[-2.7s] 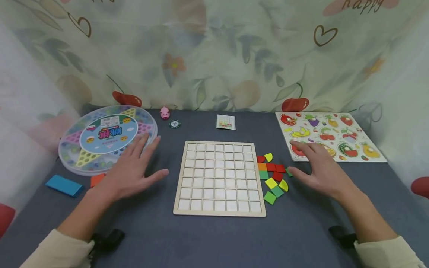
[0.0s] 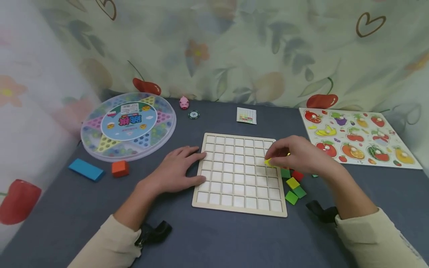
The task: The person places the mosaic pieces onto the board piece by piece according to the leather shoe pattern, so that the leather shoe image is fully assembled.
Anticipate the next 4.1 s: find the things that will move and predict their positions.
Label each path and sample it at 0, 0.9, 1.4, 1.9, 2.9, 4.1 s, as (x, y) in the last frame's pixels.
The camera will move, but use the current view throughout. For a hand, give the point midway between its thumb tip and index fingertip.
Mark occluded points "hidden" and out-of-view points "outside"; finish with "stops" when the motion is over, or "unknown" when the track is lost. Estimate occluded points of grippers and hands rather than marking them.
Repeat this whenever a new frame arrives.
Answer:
yellow quarter-circle tile: (269, 162) (220, 167) stops
right hand: (265, 162) (219, 163) (218, 165) (220, 166) (271, 152) (288, 152)

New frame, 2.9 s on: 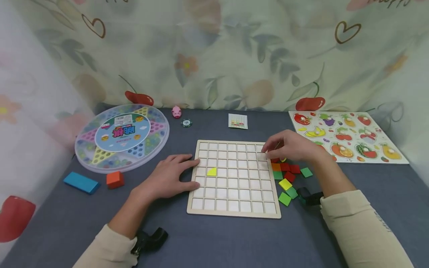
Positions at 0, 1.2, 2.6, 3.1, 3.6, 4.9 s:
yellow quarter-circle tile: (283, 159) (282, 155) (248, 155) (233, 171) stops
right hand: (262, 154) (280, 154) (245, 153) (232, 168) (231, 170) (261, 168)

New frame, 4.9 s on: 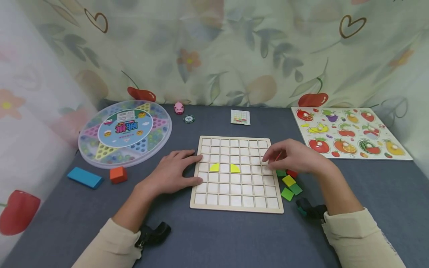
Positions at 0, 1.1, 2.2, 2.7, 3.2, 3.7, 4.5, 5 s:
yellow square tile: (289, 181) (289, 180) (268, 170) (240, 171) (225, 177) stops
right hand: (264, 164) (284, 180) (262, 167) (238, 166) (224, 172) (224, 174) (245, 163) (265, 159)

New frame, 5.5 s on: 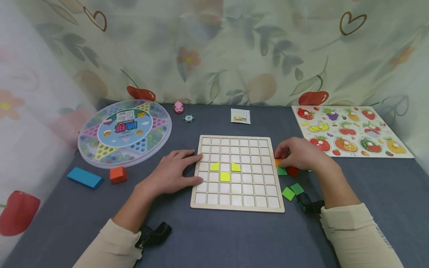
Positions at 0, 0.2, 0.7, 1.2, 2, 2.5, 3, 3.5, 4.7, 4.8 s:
orange square tile: (278, 162) (278, 162) (279, 163) (278, 161) (261, 158) (233, 167) (213, 174) stops
right hand: (275, 162) (274, 162) (274, 162) (272, 161) (254, 153) (228, 163) (211, 169) stops

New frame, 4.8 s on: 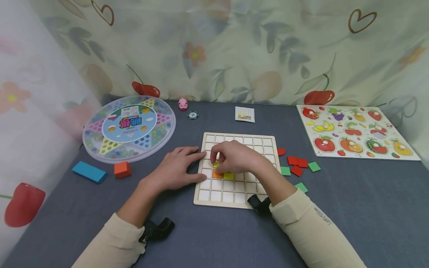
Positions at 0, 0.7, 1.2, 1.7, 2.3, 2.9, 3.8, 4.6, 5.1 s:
green square tile: (286, 171) (286, 171) (286, 171) (286, 171) (286, 171) (276, 160) (225, 172) (216, 184) (217, 184)
right hand: (216, 166) (245, 165) (269, 163) (281, 169) (281, 170) (270, 158) (224, 168) (216, 180) (219, 177)

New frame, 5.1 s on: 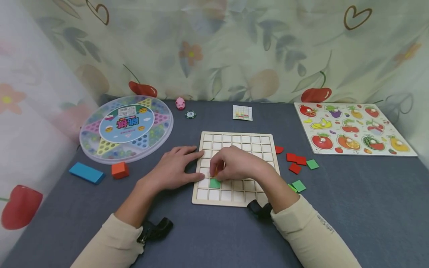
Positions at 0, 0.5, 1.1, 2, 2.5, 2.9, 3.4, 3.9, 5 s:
red square tile: (295, 168) (295, 168) (295, 168) (295, 168) (294, 171) (283, 163) (256, 160) (237, 167) (226, 184)
right hand: (216, 176) (235, 169) (272, 163) (290, 167) (289, 166) (278, 158) (254, 156) (236, 163) (225, 179)

